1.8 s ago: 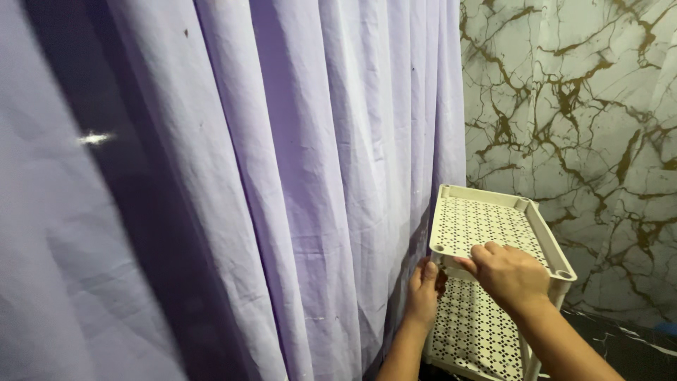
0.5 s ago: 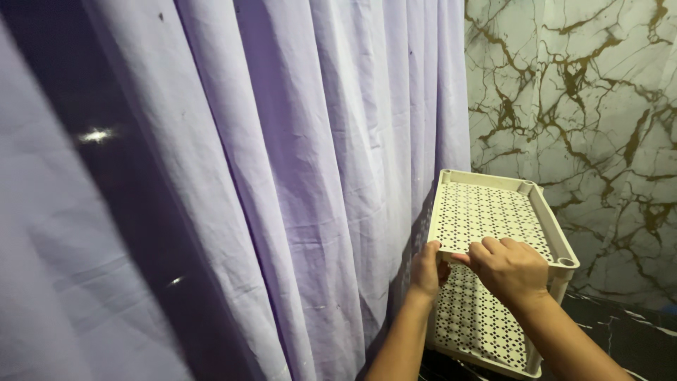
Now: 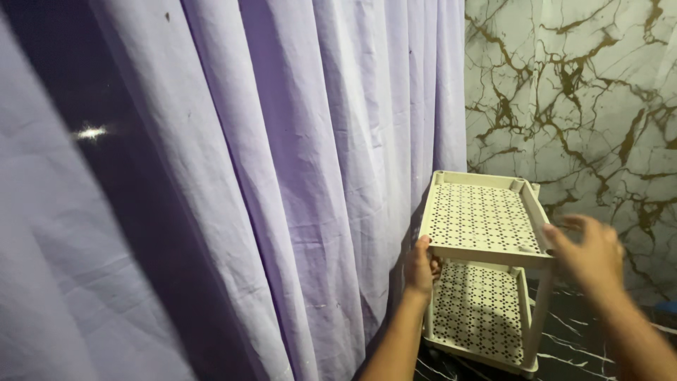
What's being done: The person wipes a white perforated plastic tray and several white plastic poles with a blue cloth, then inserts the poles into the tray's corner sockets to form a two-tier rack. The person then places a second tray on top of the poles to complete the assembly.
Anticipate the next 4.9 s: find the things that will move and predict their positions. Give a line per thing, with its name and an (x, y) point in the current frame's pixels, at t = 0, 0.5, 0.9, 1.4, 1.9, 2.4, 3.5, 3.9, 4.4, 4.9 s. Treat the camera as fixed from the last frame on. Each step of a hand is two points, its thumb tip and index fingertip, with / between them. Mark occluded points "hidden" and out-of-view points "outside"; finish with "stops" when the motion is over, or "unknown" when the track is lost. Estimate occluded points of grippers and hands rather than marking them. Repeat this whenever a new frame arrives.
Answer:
white two-tier plastic rack: (487, 261) (486, 252) (494, 210) (504, 249) (502, 251) (506, 248) (506, 243) (513, 242) (538, 268) (507, 265)
left hand: (425, 238)/(435, 256) (413, 243)/(427, 251) (415, 249)/(417, 240) (445, 250)/(427, 226) (484, 266)/(466, 229) (536, 276)/(511, 248) (550, 269)/(524, 246) (541, 264)/(522, 242) (474, 263)/(490, 248) (524, 253)/(523, 233)
right hand: (548, 223)/(565, 219) (543, 232)/(524, 241) (525, 259)/(534, 232) (503, 324)/(513, 289) (499, 348)/(506, 306) (518, 343)/(510, 305) (537, 241)/(532, 244) (534, 242)/(527, 246) (616, 257)/(618, 230) (568, 266)/(575, 235)

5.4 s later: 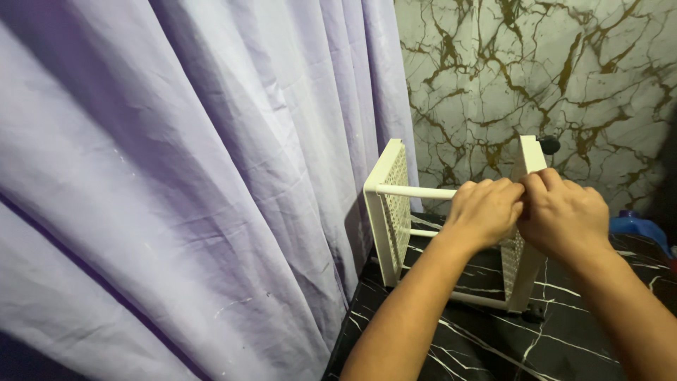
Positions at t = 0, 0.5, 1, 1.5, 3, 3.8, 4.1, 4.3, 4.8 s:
left hand: (521, 204)/(517, 197) (524, 205)/(518, 201) (522, 198)/(515, 202) (521, 210)/(522, 190) (526, 206)/(525, 195) (422, 181)/(415, 167) (367, 197)/(369, 190) (372, 201)/(369, 202) (371, 208)/(364, 213)
right hand: (524, 208)/(532, 190) (529, 205)/(527, 186) (528, 207)/(526, 184) (523, 206)/(525, 182) (530, 214)/(531, 185) (529, 212)/(529, 188) (521, 208)/(523, 183) (517, 203)/(525, 186) (513, 192)/(519, 179)

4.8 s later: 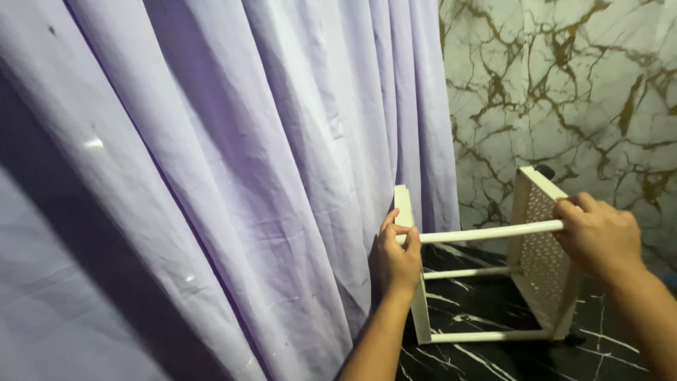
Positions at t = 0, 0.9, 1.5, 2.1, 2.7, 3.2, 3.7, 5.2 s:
white two-tier plastic rack: (483, 259) (486, 251) (484, 255) (484, 255) (482, 253) (483, 255) (495, 256) (502, 258)
left hand: (414, 229)/(406, 233) (417, 224)/(407, 226) (413, 224)/(407, 227) (414, 224)/(407, 229) (418, 226)/(410, 227) (418, 226)/(411, 229) (441, 246)/(430, 228) (441, 250)/(432, 230)
right hand: (554, 226)/(560, 214) (558, 231)/(559, 213) (565, 241)/(557, 214) (562, 243)/(559, 218) (563, 242)/(558, 218) (561, 245)/(555, 221) (476, 252)/(480, 224) (559, 235)/(563, 217)

